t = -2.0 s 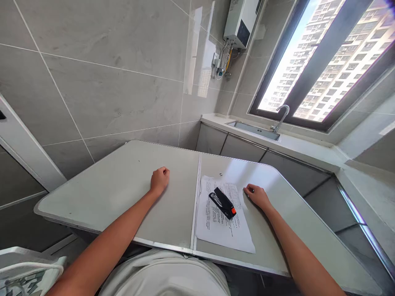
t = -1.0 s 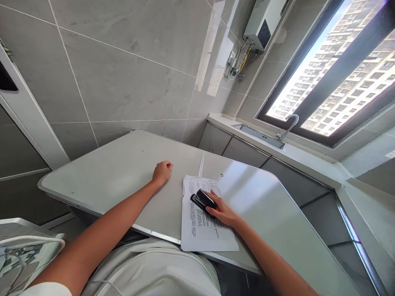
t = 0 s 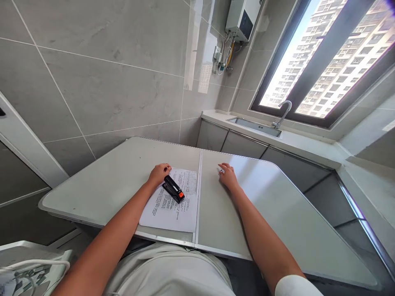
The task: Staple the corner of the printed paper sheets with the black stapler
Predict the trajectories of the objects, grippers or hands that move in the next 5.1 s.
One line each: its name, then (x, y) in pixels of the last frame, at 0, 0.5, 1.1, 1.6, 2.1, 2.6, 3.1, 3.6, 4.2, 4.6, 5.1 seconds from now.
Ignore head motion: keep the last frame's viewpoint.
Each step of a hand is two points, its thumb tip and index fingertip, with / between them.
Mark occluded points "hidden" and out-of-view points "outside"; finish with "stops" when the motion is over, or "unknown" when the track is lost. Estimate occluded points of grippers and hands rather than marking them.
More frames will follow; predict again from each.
black stapler with orange button: (173, 189) (173, 189) (173, 189) (173, 189) (173, 189) (192, 194) (197, 192) (197, 189) (195, 182) stops
printed paper sheets: (173, 200) (173, 200) (173, 200) (173, 200) (173, 199) (192, 204) (198, 203) stops
small strip of staples: (220, 171) (199, 168) (176, 164) stops
left hand: (170, 169)/(172, 171) (170, 172)/(173, 169) (169, 171)/(171, 169) (168, 169)/(170, 168) (167, 166)/(170, 164) (169, 168)/(174, 168) (184, 186)/(188, 184) (186, 189)/(188, 185) (188, 188)/(187, 184) stops
right hand: (220, 171)/(216, 166) (207, 168)/(202, 167) (187, 156)/(185, 161) (192, 181)/(193, 181) (193, 182)/(191, 183) (210, 182)/(209, 184) (217, 186)/(215, 186) (193, 194)/(197, 187) (197, 185)/(194, 176) (210, 177)/(208, 185) (211, 178)/(215, 187)

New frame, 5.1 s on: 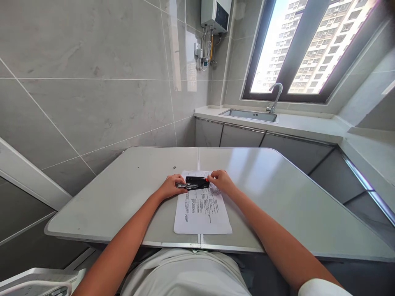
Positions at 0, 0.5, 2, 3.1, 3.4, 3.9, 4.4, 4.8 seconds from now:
left hand: (188, 192)/(186, 187) (188, 192)/(186, 187) (180, 182)/(186, 177) (184, 183)/(191, 181) (185, 185)/(193, 180) (181, 175)/(183, 176) (172, 177)/(173, 178) (173, 174)/(173, 166)
right hand: (209, 176)/(215, 185) (199, 186)/(197, 180) (204, 180)/(197, 178) (189, 199)/(180, 192) (190, 197)/(180, 191) (207, 177)/(200, 167) (220, 174)/(219, 168) (218, 175)/(217, 170)

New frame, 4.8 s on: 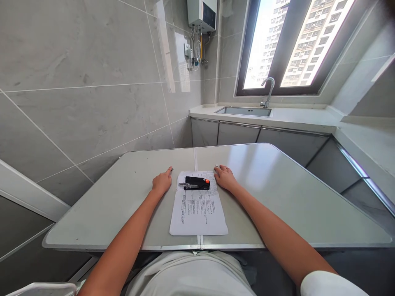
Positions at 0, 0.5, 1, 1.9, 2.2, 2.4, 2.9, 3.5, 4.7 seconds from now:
small strip of staples: (172, 169) hidden hidden (171, 177) (175, 179) (177, 181) hidden hidden hidden
left hand: (171, 176)/(170, 169) (167, 174)/(168, 171) (167, 175)/(171, 174) (171, 171)/(170, 172) (175, 172)/(175, 174) (178, 175)/(177, 177) (183, 183)/(182, 180) (185, 185)/(185, 182) (180, 186)/(182, 186)
right hand: (216, 174)/(215, 169) (216, 174)/(215, 169) (216, 174)/(215, 169) (218, 173)/(214, 169) (219, 174)/(215, 169) (220, 174)/(215, 169) (219, 175)/(216, 169) (218, 175)/(216, 169) (198, 185)/(194, 178)

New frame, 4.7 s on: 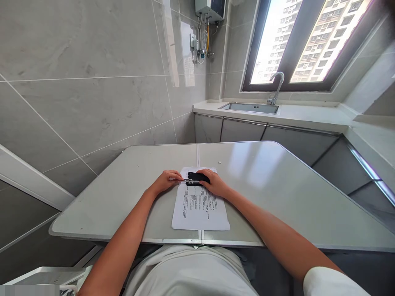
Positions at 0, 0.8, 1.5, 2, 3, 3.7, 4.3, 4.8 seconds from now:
black stapler with orange button: (198, 178) (198, 181) (226, 181) (225, 192) (219, 183) (215, 180) (221, 177) (223, 178)
printed paper sheets: (200, 199) (200, 199) (197, 194) stops
left hand: (182, 182)/(184, 182) (188, 182)/(188, 179) (188, 183)/(191, 175) (186, 181)/(188, 174) (195, 193)/(201, 183) (196, 194)/(205, 185) (196, 194)/(202, 189) (196, 194)/(202, 189)
right hand: (200, 181)/(196, 174) (199, 182)/(196, 178) (228, 182)/(223, 177) (231, 198)/(222, 192) (214, 187)/(205, 178) (212, 182)/(203, 176) (219, 178)/(210, 172) (222, 178)/(212, 173)

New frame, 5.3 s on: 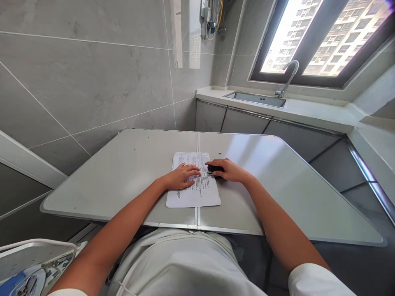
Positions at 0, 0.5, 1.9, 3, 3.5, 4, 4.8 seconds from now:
black stapler with orange button: (217, 171) (214, 170) (210, 171) (222, 167) (222, 163) (225, 166) (225, 166)
right hand: (213, 172)/(204, 164) (210, 172)/(201, 164) (208, 175)/(198, 170) (220, 170)/(219, 168) (217, 165)/(216, 158) (202, 178)/(199, 178) (203, 173)/(201, 175)

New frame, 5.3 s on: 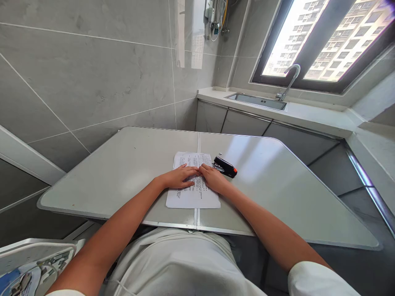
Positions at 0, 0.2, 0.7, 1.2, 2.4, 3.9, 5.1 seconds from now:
black stapler with orange button: (225, 167) (225, 167) (225, 167) (225, 167) (220, 163) (242, 189) (198, 182)
printed paper sheets: (193, 181) (193, 181) (193, 181) (193, 181) (193, 181) (234, 193) (189, 187)
left hand: (194, 185)/(201, 177) (194, 184)/(201, 177) (194, 184)/(201, 178) (197, 174)/(197, 173) (138, 156)/(139, 155) (154, 158)/(152, 155) (152, 157)/(150, 156)
right hand: (206, 175)/(201, 176) (206, 176)/(199, 177) (207, 173)/(202, 175) (197, 171)/(197, 173) (222, 166)/(221, 164) (231, 163)/(231, 164) (175, 165)/(177, 154)

